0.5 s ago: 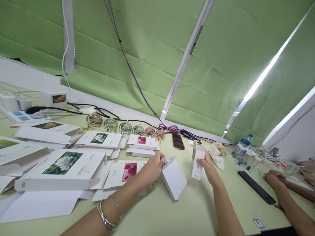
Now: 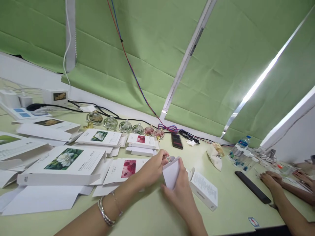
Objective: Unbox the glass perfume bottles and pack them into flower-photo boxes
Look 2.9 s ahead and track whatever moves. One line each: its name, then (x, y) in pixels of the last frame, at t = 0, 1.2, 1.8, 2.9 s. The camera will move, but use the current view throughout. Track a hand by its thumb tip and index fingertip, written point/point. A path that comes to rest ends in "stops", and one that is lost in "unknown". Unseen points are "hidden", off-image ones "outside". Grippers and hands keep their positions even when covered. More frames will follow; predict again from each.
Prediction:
small white cardboard insert: (171, 173) (166, 169) stops
round glass perfume bottle: (170, 159) (163, 157) (183, 149) (176, 142)
left hand: (167, 158)/(169, 160) (156, 141)/(159, 141) (162, 101)/(163, 99) (162, 139)/(164, 141)
right hand: (168, 183)/(182, 159) (169, 167)/(171, 152) (181, 148)/(185, 147) (175, 144)/(178, 140)

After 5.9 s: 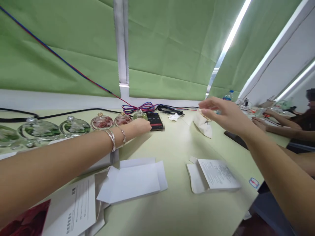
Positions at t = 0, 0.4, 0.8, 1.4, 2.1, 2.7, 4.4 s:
small box with green flower photo: (217, 175) (203, 173) (134, 131) (108, 148) (102, 154) (96, 159) (163, 175)
small white cardboard insert: (135, 182) (135, 182) (135, 182) (135, 182) (135, 182) (135, 182) (145, 180)
left hand: (144, 130)/(144, 134) (163, 133)/(159, 129) (96, 142)/(122, 137) (97, 163)/(83, 139) (87, 173)/(85, 145) (63, 164)/(60, 138) (156, 224)/(159, 189)
right hand: (204, 111)/(199, 110) (214, 190)/(198, 159) (146, 131)/(138, 114) (111, 153)/(119, 136) (122, 146)/(125, 138) (134, 137)/(129, 137) (175, 136)/(176, 140)

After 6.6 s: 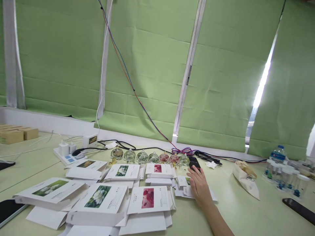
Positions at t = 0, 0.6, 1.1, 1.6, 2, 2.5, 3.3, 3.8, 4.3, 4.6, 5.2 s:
small box with green flower photo: (186, 183) (186, 183) (193, 183) stops
box with yellow flower photo: (89, 165) (89, 165) (89, 165) (89, 165) (89, 165) (89, 165) (110, 151) outside outside outside outside
right hand: (190, 179)/(185, 175) (190, 181)/(185, 178) (182, 197)/(179, 179) (158, 229)/(154, 202) (165, 221)/(158, 199) (170, 213)/(166, 194) (180, 200)/(175, 187) (195, 224)/(189, 212) outside/(172, 235) outside outside/(183, 220)

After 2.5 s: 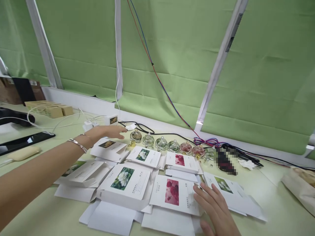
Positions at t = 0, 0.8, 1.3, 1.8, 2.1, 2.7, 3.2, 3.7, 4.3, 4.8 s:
box with yellow flower photo: (109, 146) (125, 133) outside outside outside outside outside outside outside outside
left hand: (124, 138)/(127, 131) (116, 134)/(127, 125) outside outside outside outside outside outside outside outside
right hand: (198, 222)/(192, 196) (213, 211)/(206, 192) outside/(228, 233) outside outside unknown

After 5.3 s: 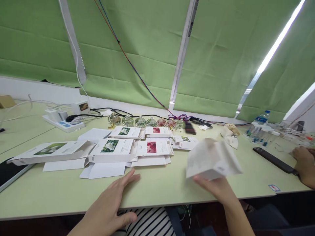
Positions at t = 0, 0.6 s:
box with yellow flower photo: (174, 171) (196, 156)

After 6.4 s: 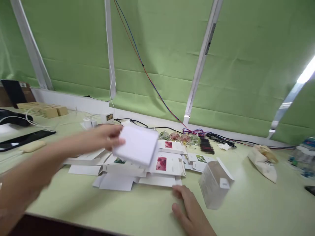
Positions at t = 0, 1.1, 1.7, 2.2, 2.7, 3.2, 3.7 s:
right hand: (174, 205)/(172, 191) outside/(164, 192) outside/(165, 191) outside/(168, 190) outside/(166, 194) outside/(165, 196) outside/(165, 199)

